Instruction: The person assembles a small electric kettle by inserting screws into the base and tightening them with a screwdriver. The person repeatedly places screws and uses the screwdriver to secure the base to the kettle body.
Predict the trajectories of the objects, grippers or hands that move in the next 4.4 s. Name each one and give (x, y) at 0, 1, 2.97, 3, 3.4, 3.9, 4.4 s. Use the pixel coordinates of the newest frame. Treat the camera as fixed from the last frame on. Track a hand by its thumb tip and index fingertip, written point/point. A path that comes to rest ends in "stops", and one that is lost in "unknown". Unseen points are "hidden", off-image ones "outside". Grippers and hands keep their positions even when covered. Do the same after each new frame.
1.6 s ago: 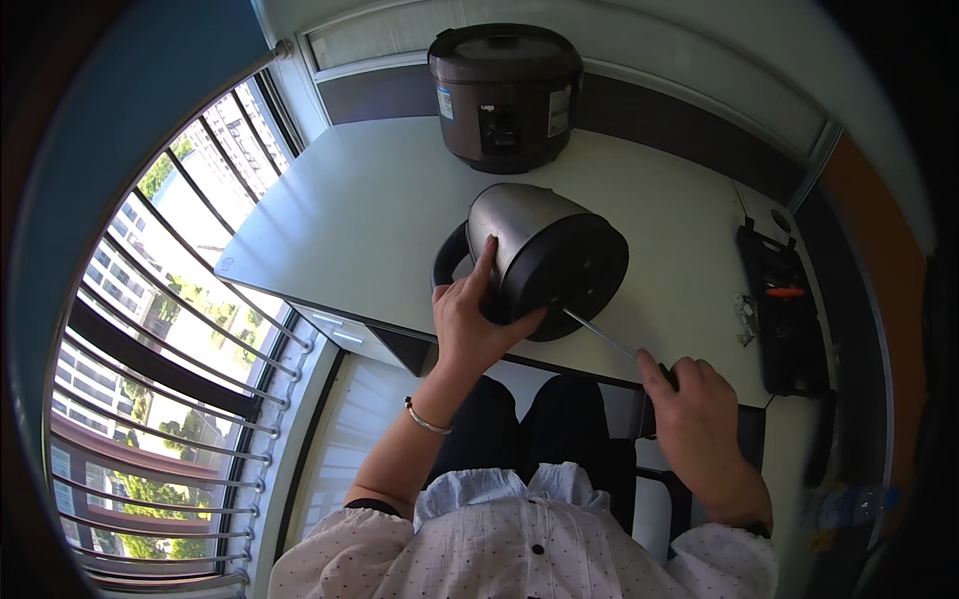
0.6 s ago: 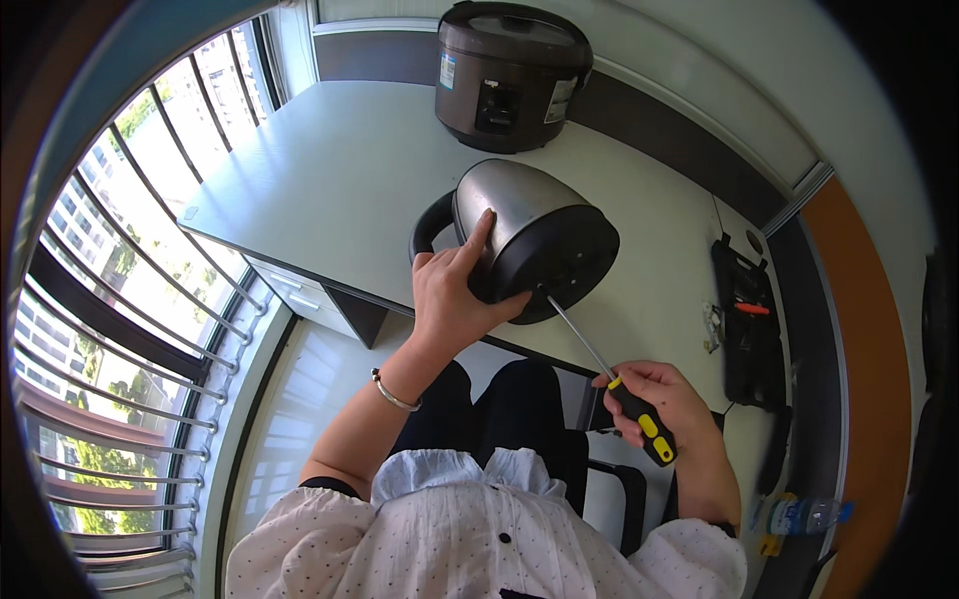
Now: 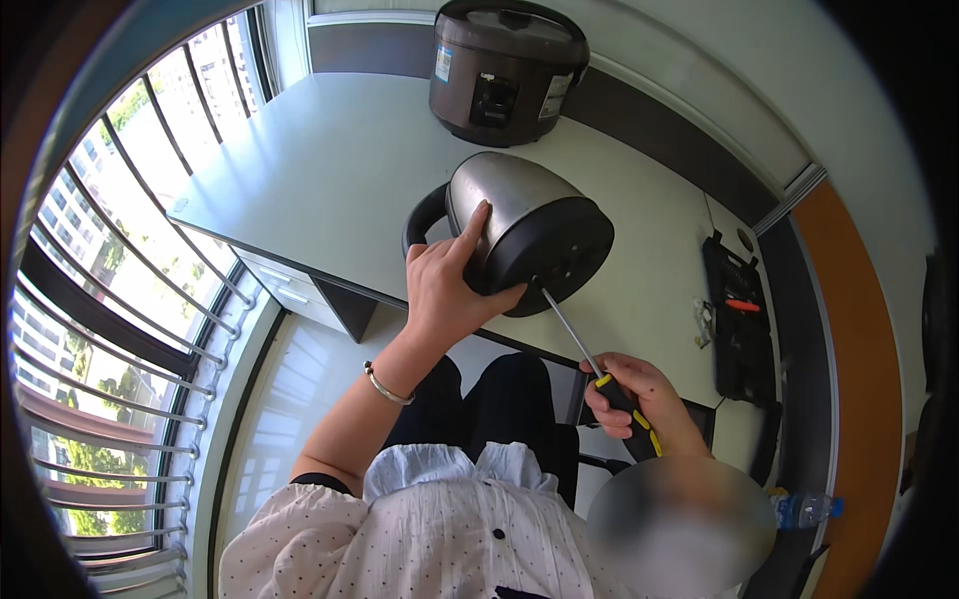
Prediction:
steel electric kettle with black base: (521, 231) (523, 231) (488, 226) (491, 227) (521, 226) (540, 214) (540, 215)
black and yellow screwdriver: (604, 382) (584, 391) (619, 289) (620, 290) (635, 298) (648, 296) (652, 296)
left hand: (511, 290)/(486, 205) (510, 289)/(484, 203) (455, 266)/(423, 196) (456, 266)/(424, 196) (485, 270)/(457, 190) (499, 249)/(486, 178) (503, 253)/(485, 184)
right hand: (610, 364)/(585, 367) (589, 372)/(570, 369) (615, 304)/(622, 288) (617, 305)/(624, 288) (636, 315)/(641, 300) (646, 307)/(654, 293) (638, 288)/(661, 264)

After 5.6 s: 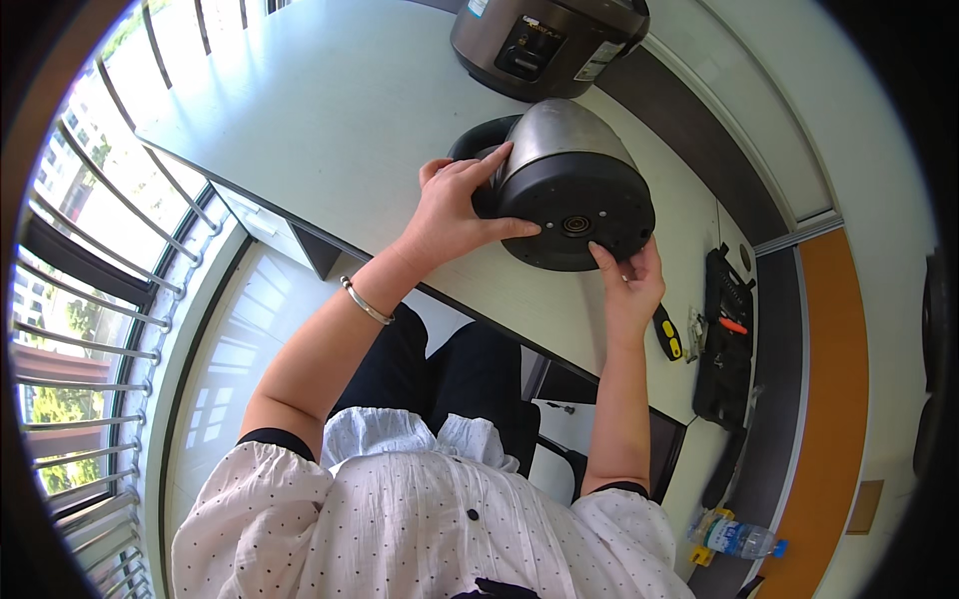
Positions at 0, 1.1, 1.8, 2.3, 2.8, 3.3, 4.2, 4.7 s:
black and yellow screwdriver: (656, 307) (656, 307) (656, 307) (648, 300) (665, 347) (590, 355) (622, 338) (637, 382)
left hand: (526, 231)/(512, 145) (516, 253)/(514, 149) (521, 244)/(520, 152) (517, 229)/(497, 142) stops
right hand: (593, 245)/(635, 216) (617, 219)/(616, 207) (623, 242)/(638, 227) (649, 327)/(655, 293) (655, 379)/(673, 346) (594, 399)/(588, 367) (578, 366)/(615, 345) (603, 410)/(637, 388)

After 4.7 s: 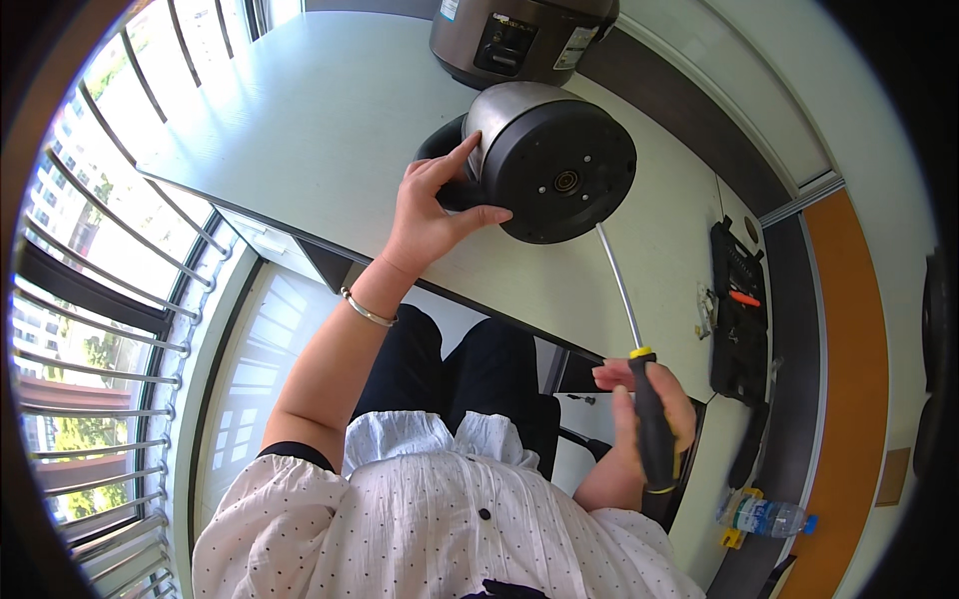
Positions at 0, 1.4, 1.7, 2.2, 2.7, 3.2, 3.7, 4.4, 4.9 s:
black and yellow screwdriver: (641, 356) (595, 318) (598, 318) (602, 312) (606, 326) (600, 317) (602, 316) (609, 314) (602, 317)
right hand: (611, 390)/(642, 363) (567, 347)/(593, 327) (583, 346)/(597, 324) (570, 335)/(614, 314) (578, 352)/(615, 339) (574, 342)/(610, 329) (575, 342)/(612, 328) (578, 345)/(601, 341) (580, 334)/(599, 326)

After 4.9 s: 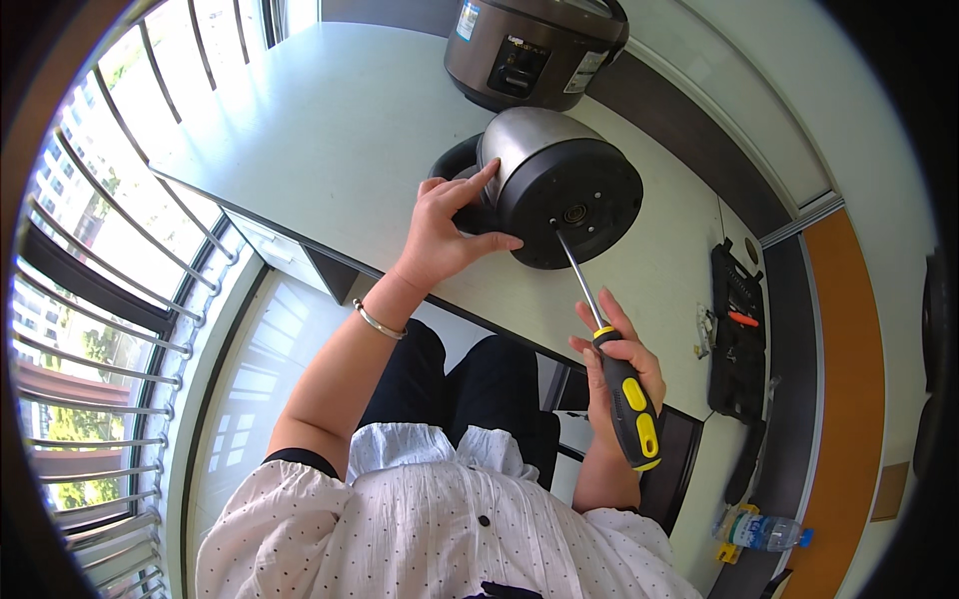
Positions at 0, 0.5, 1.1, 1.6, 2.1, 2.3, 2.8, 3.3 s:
black and yellow screwdriver: (605, 335) (608, 333) (634, 321) (634, 336) (626, 323) (625, 323) (623, 324) (642, 316)
right hand: (584, 351)/(603, 345) (575, 347)/(619, 343) (633, 313)/(655, 331) (612, 347)/(633, 335) (598, 331)/(618, 319) (598, 331)/(620, 320) (596, 330)/(616, 319) (614, 333)/(635, 306)

